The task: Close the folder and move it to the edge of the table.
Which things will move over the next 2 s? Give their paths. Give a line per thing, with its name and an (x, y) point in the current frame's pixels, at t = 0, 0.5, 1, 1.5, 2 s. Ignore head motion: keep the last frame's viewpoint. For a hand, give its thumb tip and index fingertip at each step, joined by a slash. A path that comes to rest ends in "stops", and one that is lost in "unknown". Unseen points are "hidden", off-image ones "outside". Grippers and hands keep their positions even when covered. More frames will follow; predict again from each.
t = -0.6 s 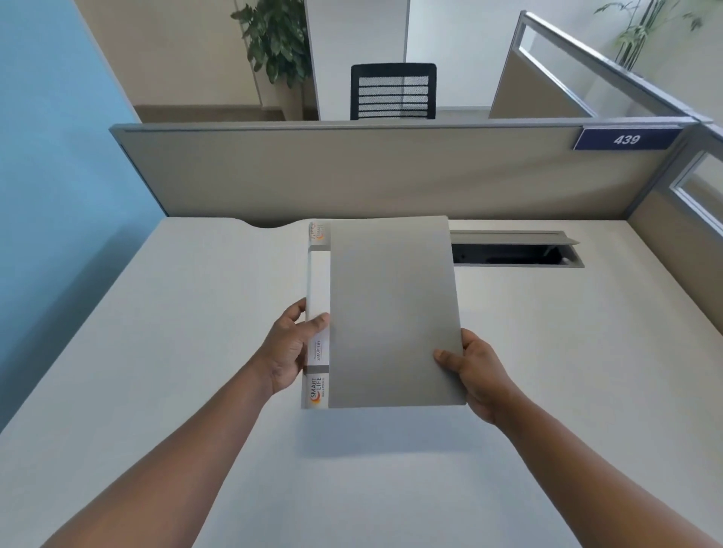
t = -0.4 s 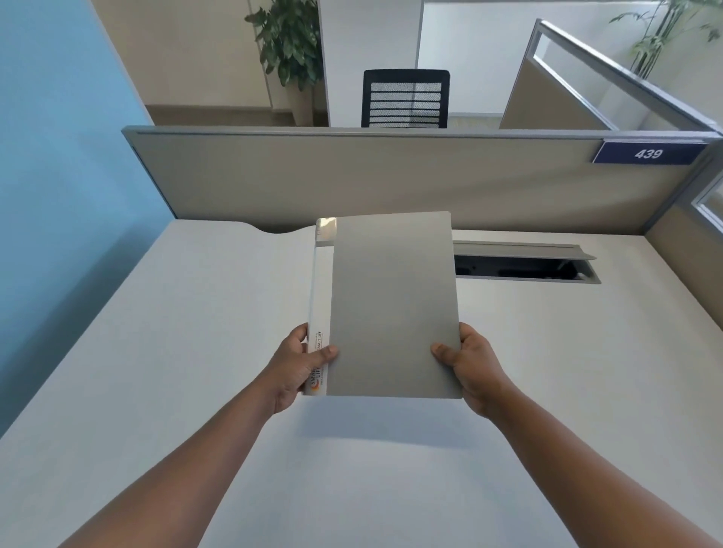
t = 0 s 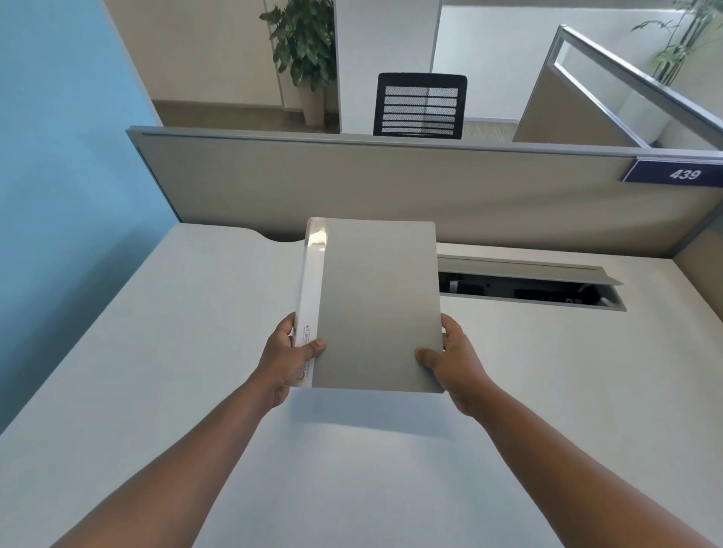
gray folder with white spine label: (369, 305) (350, 278) (358, 277) stops
left hand: (322, 339)/(308, 314) (311, 299)/(292, 276) (320, 294)/(302, 277) stops
right hand: (418, 350)/(422, 318) (380, 316)/(403, 284) (372, 325)/(397, 293) stops

